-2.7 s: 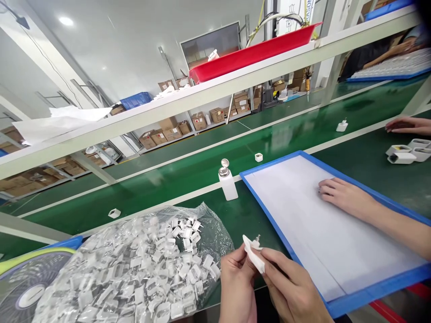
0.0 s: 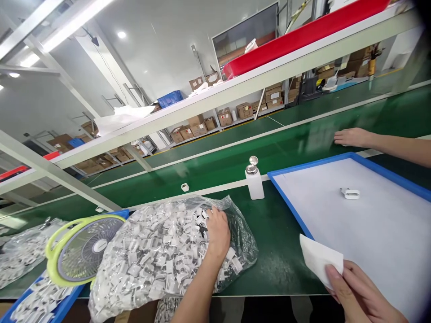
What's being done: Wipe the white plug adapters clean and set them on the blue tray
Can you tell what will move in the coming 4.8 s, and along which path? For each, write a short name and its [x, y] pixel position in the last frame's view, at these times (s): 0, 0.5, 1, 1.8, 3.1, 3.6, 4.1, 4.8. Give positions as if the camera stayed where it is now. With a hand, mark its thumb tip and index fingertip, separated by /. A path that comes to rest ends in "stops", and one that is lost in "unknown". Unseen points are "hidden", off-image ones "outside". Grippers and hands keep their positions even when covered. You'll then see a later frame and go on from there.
white wiping cloth: hidden [305, 252] [285, 265] [297, 267] hidden hidden [325, 258] [289, 261]
white plug adapter: hidden [280, 259] [275, 259] [277, 251] [380, 212] [368, 209] stops
white plug adapter: hidden hidden hidden hidden hidden hidden [255, 237] [279, 261]
left hand: [219, 221]/[223, 213] [284, 267]/[280, 244] [269, 263]/[282, 255] [286, 256]/[282, 247] [384, 225]/[388, 215] [248, 231]/[250, 222] [246, 238]/[258, 234] [271, 260]/[290, 255]

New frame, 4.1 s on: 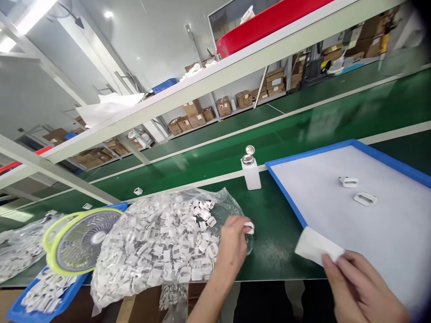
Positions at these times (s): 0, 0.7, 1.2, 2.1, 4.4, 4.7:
white wiping cloth: [318, 247] [283, 249] [280, 243] [311, 245] [323, 245] [314, 246]
white plug adapter: [249, 227] [272, 250] [274, 245] [277, 245] [376, 212] [376, 212]
white plug adapter: hidden hidden hidden hidden [225, 219] [287, 237]
left hand: [241, 228]/[253, 224] [265, 248]/[284, 244] [272, 245]/[289, 241] [285, 248]/[286, 242] [222, 224]/[233, 224] [259, 244]/[286, 252]
right hand: [320, 263]/[319, 265] [288, 268]/[271, 252] [284, 257]/[273, 247] [316, 264]/[310, 254] [330, 263]/[336, 251] [323, 253]/[318, 257]

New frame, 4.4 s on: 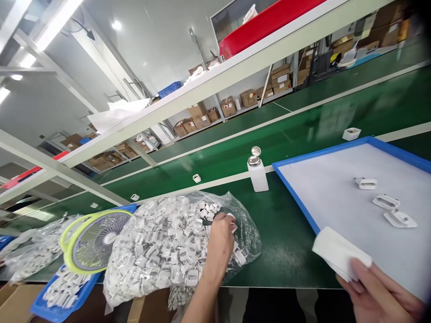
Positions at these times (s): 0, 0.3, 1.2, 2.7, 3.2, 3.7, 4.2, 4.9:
white wiping cloth: [339, 252] [328, 252] [299, 240] [279, 231] [285, 238] [295, 249] [330, 252] [316, 253]
white plug adapter: [232, 222] [298, 242] [281, 237] [275, 237] [281, 243] [279, 234] [291, 245] [294, 254]
left hand: [229, 227]/[240, 227] [268, 248]/[297, 258] unknown
right hand: [347, 272]/[354, 259] [339, 261]/[333, 265] [312, 254]/[303, 242] [286, 248]/[274, 243] [291, 236]/[289, 253] [293, 264]/[279, 252] [326, 271]/[316, 265] [320, 270]/[299, 254]

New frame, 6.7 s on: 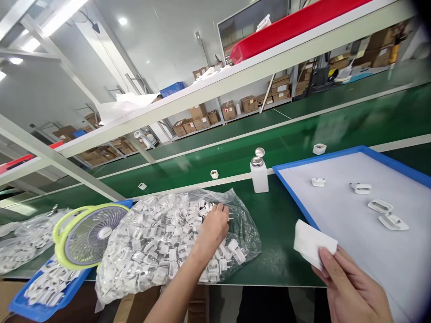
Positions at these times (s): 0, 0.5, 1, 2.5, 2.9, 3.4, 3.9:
white wiping cloth: [313, 244] [290, 240] [281, 236] [281, 251] [327, 253] [292, 261] hidden
white plug adapter: [226, 214] [278, 244] [278, 244] [290, 246] [285, 252] [290, 248] [286, 242]
left hand: [223, 221]/[231, 217] [277, 249]/[282, 239] [278, 252]/[286, 236] [283, 252]/[283, 249] [281, 248]/[287, 252] [283, 253]/[282, 249] [288, 244]/[292, 245]
right hand: [318, 254]/[312, 245] [296, 254]/[288, 258] [289, 253]/[282, 262] [289, 276]/[275, 259] [345, 276]/[335, 245] [303, 286]/[294, 253] unknown

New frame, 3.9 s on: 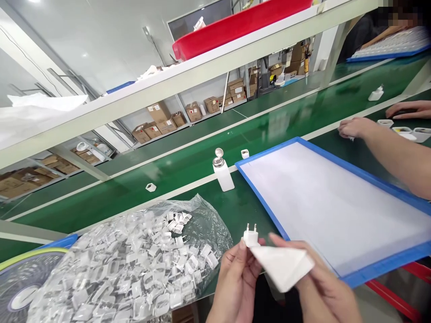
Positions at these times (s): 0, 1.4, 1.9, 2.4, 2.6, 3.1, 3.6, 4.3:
white wiping cloth: hidden [273, 241] [310, 221] [373, 218] [340, 222] [269, 237] [278, 244] [287, 245]
white plug adapter: [251, 238] [256, 232] [288, 225] [301, 179] [305, 166] stops
left hand: [248, 243]/[254, 241] [264, 235]/[265, 229] [302, 226]/[298, 218] unknown

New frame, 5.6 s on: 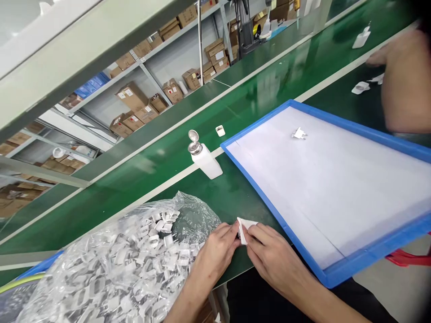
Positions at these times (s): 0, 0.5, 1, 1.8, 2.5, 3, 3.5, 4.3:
white wiping cloth: [245, 229] [270, 235] [258, 253] [275, 240] hidden hidden [279, 228] [252, 232]
white plug adapter: [238, 232] [240, 234] [244, 255] [242, 246] [306, 166] [304, 151] stops
white plug adapter: hidden hidden hidden hidden hidden hidden [211, 222] [245, 232]
left hand: [237, 237]/[247, 223] [242, 241]/[243, 227] [268, 266]/[261, 261] [237, 249]/[253, 258] [316, 177]/[311, 175] [177, 228]/[186, 212] [200, 228]/[216, 220] [238, 234]/[254, 222]
right hand: [250, 243]/[238, 239] [278, 258]/[266, 234] [266, 264]/[262, 295] [281, 259]/[266, 249] unknown

